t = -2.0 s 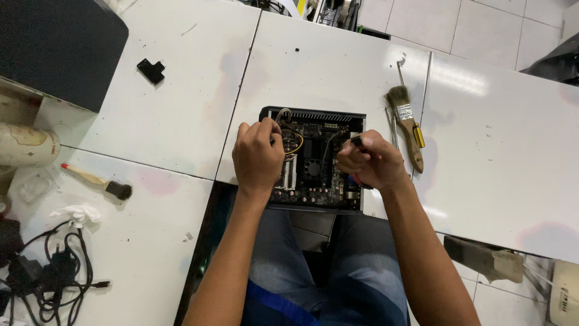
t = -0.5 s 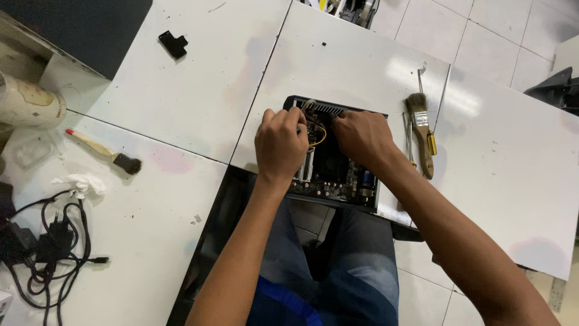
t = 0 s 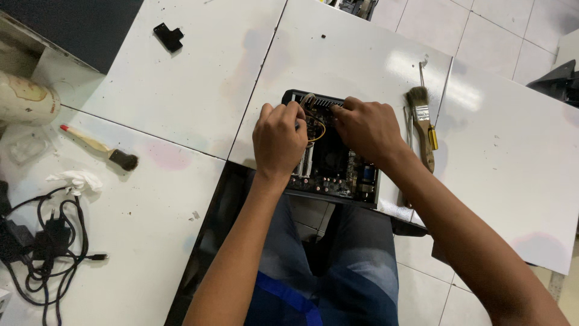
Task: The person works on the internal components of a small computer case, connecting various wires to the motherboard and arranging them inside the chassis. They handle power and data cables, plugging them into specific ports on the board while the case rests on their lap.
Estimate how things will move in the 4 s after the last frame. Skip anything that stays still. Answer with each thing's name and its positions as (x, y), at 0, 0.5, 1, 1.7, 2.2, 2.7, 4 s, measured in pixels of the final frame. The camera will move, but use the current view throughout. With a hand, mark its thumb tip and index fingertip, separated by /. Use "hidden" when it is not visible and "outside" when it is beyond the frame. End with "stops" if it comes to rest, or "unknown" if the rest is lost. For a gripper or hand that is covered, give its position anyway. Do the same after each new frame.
red SATA data cable: hidden hidden (356, 107) (343, 122) (318, 121) (323, 118) (303, 117)
left hand: (297, 114)/(300, 120) (295, 114)/(300, 118) (296, 115)/(300, 119) (324, 123)/(319, 115) (330, 126)/(321, 102) (326, 128)/(337, 118) (308, 114)/(305, 115)
right hand: (338, 117)/(334, 113) (344, 116)/(341, 118) (356, 104)/(339, 86) (359, 86)/(355, 84) (338, 100)/(337, 99) (334, 117)/(328, 103) (324, 117)/(320, 112)

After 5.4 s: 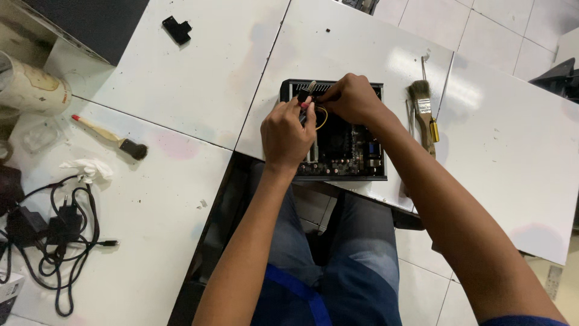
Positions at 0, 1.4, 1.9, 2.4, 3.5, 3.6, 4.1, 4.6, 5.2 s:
red SATA data cable: (306, 103) (300, 104) (311, 103) (324, 95) (333, 98) (340, 99) (346, 113) (318, 102) (319, 107)
yellow and black power cable: (325, 116) (325, 117) (326, 118) (322, 120) (309, 115) (312, 115) (329, 126) (320, 117) (318, 123)
left hand: (311, 101)/(308, 105) (311, 104)/(309, 98) (322, 101)/(314, 103) (314, 103)/(313, 102) (281, 103)/(289, 100) (288, 102)/(294, 101) (336, 131)/(336, 106) (316, 92)/(310, 84) (304, 100)/(311, 96)
right hand: (324, 106)/(319, 99) (321, 102)/(316, 102) (339, 93)/(335, 74) (330, 92)/(325, 87) (345, 88)/(351, 64) (354, 92)/(357, 69) (365, 113)/(369, 110) (372, 109)/(368, 100) (363, 118)/(363, 113)

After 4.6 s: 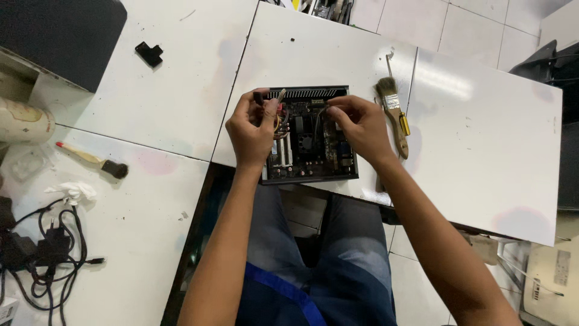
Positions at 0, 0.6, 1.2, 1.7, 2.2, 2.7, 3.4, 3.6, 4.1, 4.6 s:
left hand: (273, 99)/(268, 92) (266, 108)/(272, 104) (267, 107)/(272, 105) (267, 107)/(273, 105) (267, 108)/(273, 106) (268, 105)/(274, 104) (268, 105)/(274, 105) (268, 106)/(274, 105) (267, 105)/(274, 105) (270, 101)/(271, 100)
right hand: (331, 110)/(327, 101) (328, 119)/(326, 114) (325, 122)/(324, 118) (324, 128)/(313, 122) (323, 126)/(318, 123) stops

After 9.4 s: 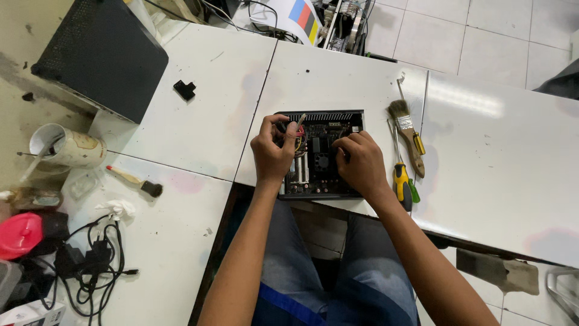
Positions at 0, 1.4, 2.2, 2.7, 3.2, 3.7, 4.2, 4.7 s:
red SATA data cable: (299, 132) (318, 133) (321, 136) (324, 132) (317, 139) (329, 136) (330, 143) (326, 141)
yellow and black power cable: (299, 144) (314, 153) (297, 141) (294, 141) (313, 137) (321, 132) (325, 137) (329, 134)
left hand: (292, 121)/(287, 121) (320, 157)/(322, 141) (291, 119)/(291, 129) (285, 118)/(289, 133) (330, 179)/(328, 163) (349, 203)/(336, 171) (343, 211)/(336, 163) (340, 168)/(342, 155)
right hand: (339, 150)/(335, 147) (330, 153)/(326, 142) (331, 149)/(341, 152) (339, 138)/(347, 140) (331, 161)/(323, 149) (347, 139)/(343, 142) (346, 163)/(340, 152) (345, 147)/(347, 155)

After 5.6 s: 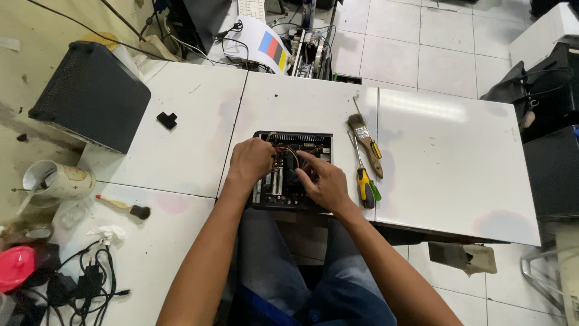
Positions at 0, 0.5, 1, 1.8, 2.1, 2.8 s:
red SATA data cable: (277, 150) (277, 150) (279, 157) (278, 162) (282, 165) hidden
left hand: (272, 155)/(269, 155) (278, 140)/(281, 137) (290, 181)/(291, 173) (312, 212)/(304, 175) (309, 216)/(290, 205) (251, 175)/(252, 193)
right hand: (298, 168)/(298, 153) (308, 164)/(306, 159) (312, 161)/(317, 157) (309, 179)/(307, 170) (320, 168)/(320, 169) (323, 160)/(329, 141)

